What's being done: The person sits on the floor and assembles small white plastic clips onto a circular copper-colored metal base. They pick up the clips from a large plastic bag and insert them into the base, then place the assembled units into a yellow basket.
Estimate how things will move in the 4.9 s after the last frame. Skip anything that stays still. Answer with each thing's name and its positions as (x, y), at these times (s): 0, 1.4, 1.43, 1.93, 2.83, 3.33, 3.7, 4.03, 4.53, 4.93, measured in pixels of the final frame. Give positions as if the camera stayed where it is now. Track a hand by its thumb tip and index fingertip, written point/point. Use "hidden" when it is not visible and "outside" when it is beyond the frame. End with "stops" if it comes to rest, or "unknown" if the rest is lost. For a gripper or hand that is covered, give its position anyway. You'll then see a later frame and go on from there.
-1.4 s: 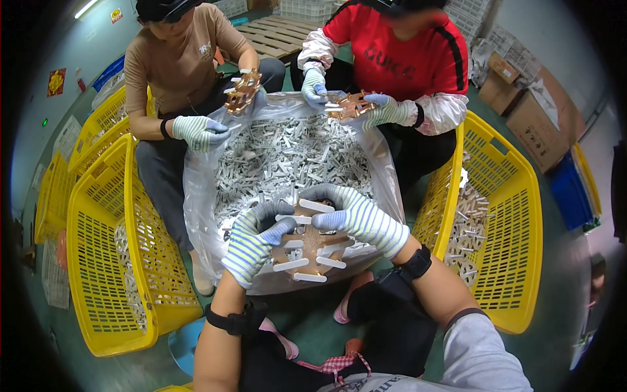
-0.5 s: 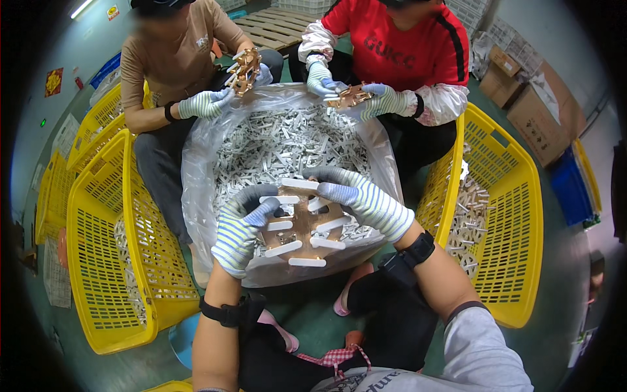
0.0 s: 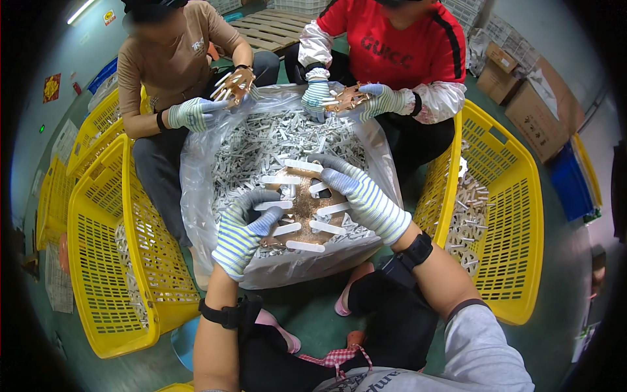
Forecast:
round copper base with white clips: (304, 206) (273, 181) (273, 180) (278, 182) (283, 188) (290, 190) (295, 199) (365, 143) hidden hidden
left hand: (278, 212)/(274, 197) (260, 204)/(258, 192) (260, 203)/(257, 192) (263, 208)/(262, 197) (263, 209)/(264, 200) (249, 197)/(245, 180) (250, 203)/(254, 191) (216, 182)/(227, 154) (227, 183)/(229, 160) (115, 330)/(112, 300)
right hand: (325, 173)/(312, 158) (310, 206)/(306, 186) (312, 202)/(310, 180) (320, 193)/(316, 172) (336, 169)/(324, 153) (329, 177)/(305, 176) (328, 180)/(302, 186) (406, 139)/(381, 133) (465, 203)/(466, 203) (439, 232)/(437, 228)

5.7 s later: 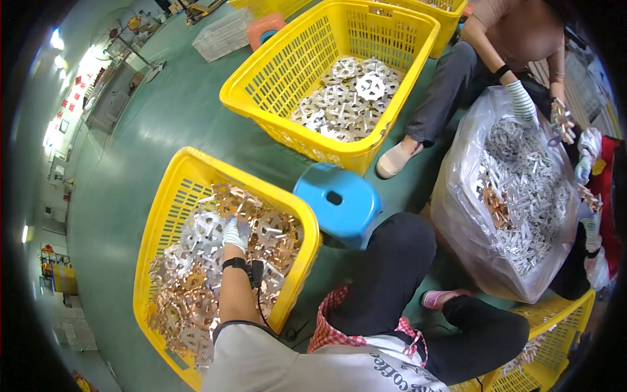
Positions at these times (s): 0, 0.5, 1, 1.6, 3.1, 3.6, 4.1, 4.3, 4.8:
round copper base with pegs: hidden hidden (295, 126) (530, 241) (518, 189) (525, 217) (540, 220) (538, 221) (540, 209)
small white plastic clip: hidden hidden hidden hidden (511, 228) (549, 210) (547, 215) (547, 215) (540, 204)
left hand: (232, 217)/(231, 215) (306, 159)/(299, 151) (480, 199)/(475, 184) (538, 192)/(534, 186) (521, 166)/(522, 160) (531, 195)/(533, 193) (540, 207)/(542, 206) (538, 210)/(543, 209) (539, 220)/(539, 204)

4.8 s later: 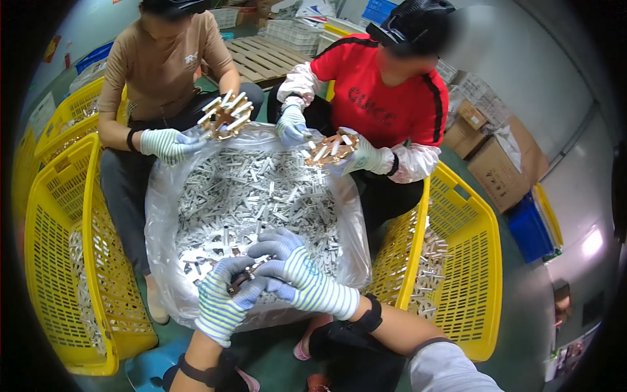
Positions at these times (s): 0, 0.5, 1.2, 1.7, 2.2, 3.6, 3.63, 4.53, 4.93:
round copper base with pegs: (250, 274) (238, 269) (247, 291) (256, 293) (247, 293) (260, 271) (262, 269) (261, 281) (258, 278)
small white plastic clip: (247, 266) (234, 260) hidden hidden hidden hidden hidden hidden hidden
small white plastic clip: hidden hidden (283, 246) (268, 259) (266, 256) (261, 251) (262, 248) hidden hidden
small white plastic clip: hidden hidden hidden hidden hidden (306, 208) (308, 205) (264, 272) (262, 274)
left hand: (263, 281)/(249, 263) (216, 249)/(212, 244) (241, 259)/(247, 257) (257, 270)/(253, 263) (246, 266)/(243, 261) (248, 276)/(243, 252) (248, 275)/(243, 250) (261, 278)/(266, 255) (275, 283)/(265, 259)
right hand: (268, 288)/(260, 274) (286, 278)/(283, 268) (294, 238)/(287, 235) (279, 254)/(272, 245) (290, 241)/(282, 232) (295, 244)/(295, 235) (296, 245)/(296, 234) (276, 283)/(270, 271) (276, 288)/(268, 275)

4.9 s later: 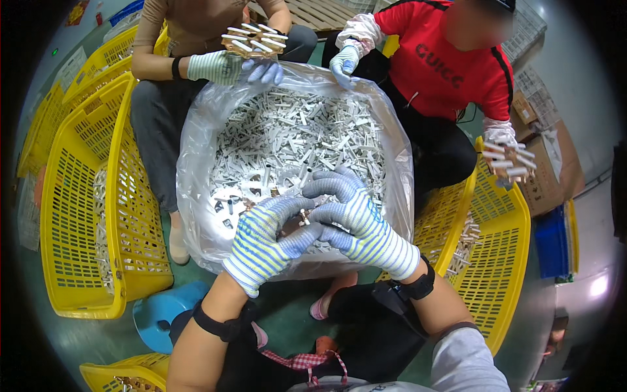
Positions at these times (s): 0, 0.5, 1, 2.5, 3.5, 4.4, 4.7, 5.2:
round copper base with pegs: (299, 223) (283, 216) (291, 233) (289, 209) (299, 237) (309, 224) (310, 219) (308, 215)
small white plastic clip: hidden (282, 204) (317, 209) hidden hidden hidden hidden hidden
small white plastic clip: (305, 219) (301, 196) (297, 206) hidden hidden hidden hidden hidden
left hand: (317, 232)/(310, 203) (272, 188)/(268, 185) (285, 210)/(282, 199) (281, 190)/(277, 178) (301, 214)/(300, 196) (302, 217)/(301, 195) (302, 216)/(306, 195) (309, 228)/(313, 203)
right hand: (318, 238)/(312, 221) (331, 230)/(329, 223) (344, 209)/(337, 189) (351, 176)/(350, 167) (319, 214)/(306, 193) (312, 230)/(313, 215) (314, 226)/(310, 211) (316, 232)/(310, 216)

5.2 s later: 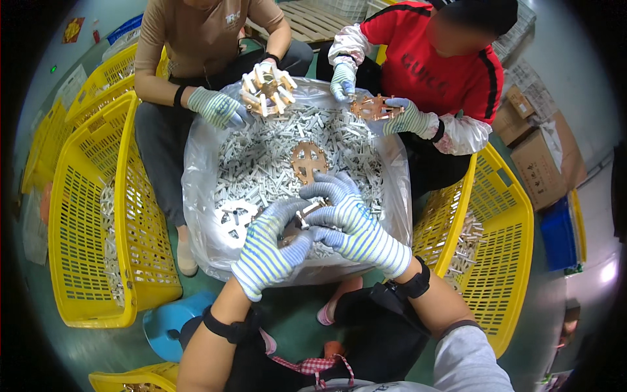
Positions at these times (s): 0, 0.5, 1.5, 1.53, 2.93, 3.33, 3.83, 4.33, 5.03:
round copper base with pegs: (304, 221) (303, 226) (319, 215) (310, 216) (295, 222) (311, 221) (307, 213) (307, 219) (310, 243)
left hand: (305, 233)/(307, 210) (307, 223)/(301, 209) (290, 214)/(287, 200) (281, 210)/(281, 199) (274, 219)/(274, 194) (296, 221)/(299, 193) (297, 224)/(297, 198) (309, 227)/(301, 202) (301, 219)/(299, 208)
right hand: (311, 237)/(306, 223) (305, 243)/(300, 220) (334, 184)/(321, 179) (336, 179)/(320, 177) (351, 191)/(348, 178) (312, 235)/(308, 221) (308, 235)/(304, 218) (309, 233)/(304, 216) (311, 213)/(310, 207)

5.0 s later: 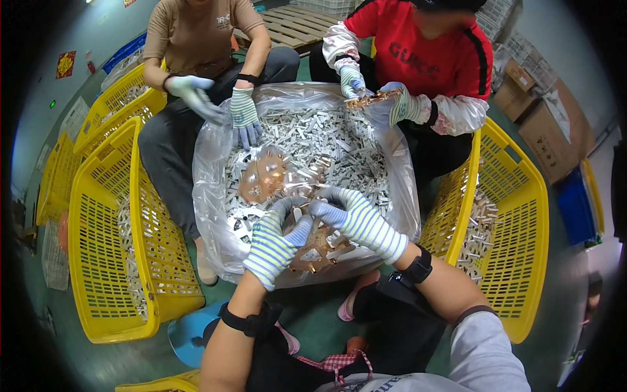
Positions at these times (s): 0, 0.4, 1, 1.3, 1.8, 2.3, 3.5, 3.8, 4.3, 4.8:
round copper base with pegs: (315, 238) (310, 229) (303, 206) (289, 195) (285, 197) (283, 211) (305, 240) (298, 246) (303, 228) (306, 217)
small white plastic clip: (298, 216) (306, 205) (313, 174) (292, 164) (288, 165) hidden hidden hidden hidden hidden
small white plastic clip: hidden hidden hidden hidden hidden hidden (301, 207) (309, 206) (313, 198) (298, 220)
left hand: (304, 216)/(302, 206) (287, 201)/(278, 184) (272, 201)/(278, 194) (259, 196)/(267, 196) (257, 195)/(265, 197) (248, 190)/(252, 189) (301, 212)/(307, 213) (296, 213)/(299, 212) (302, 218)/(303, 198) (298, 216)/(300, 192)
right hand: (313, 209)/(313, 204) (322, 193)/(319, 198) (330, 188)/(324, 169) (317, 215)/(323, 192) (307, 233)/(307, 214) (333, 198)/(330, 186) (321, 222)/(313, 214) (324, 205)/(321, 187) (320, 207)/(323, 198) (309, 229)/(305, 215)

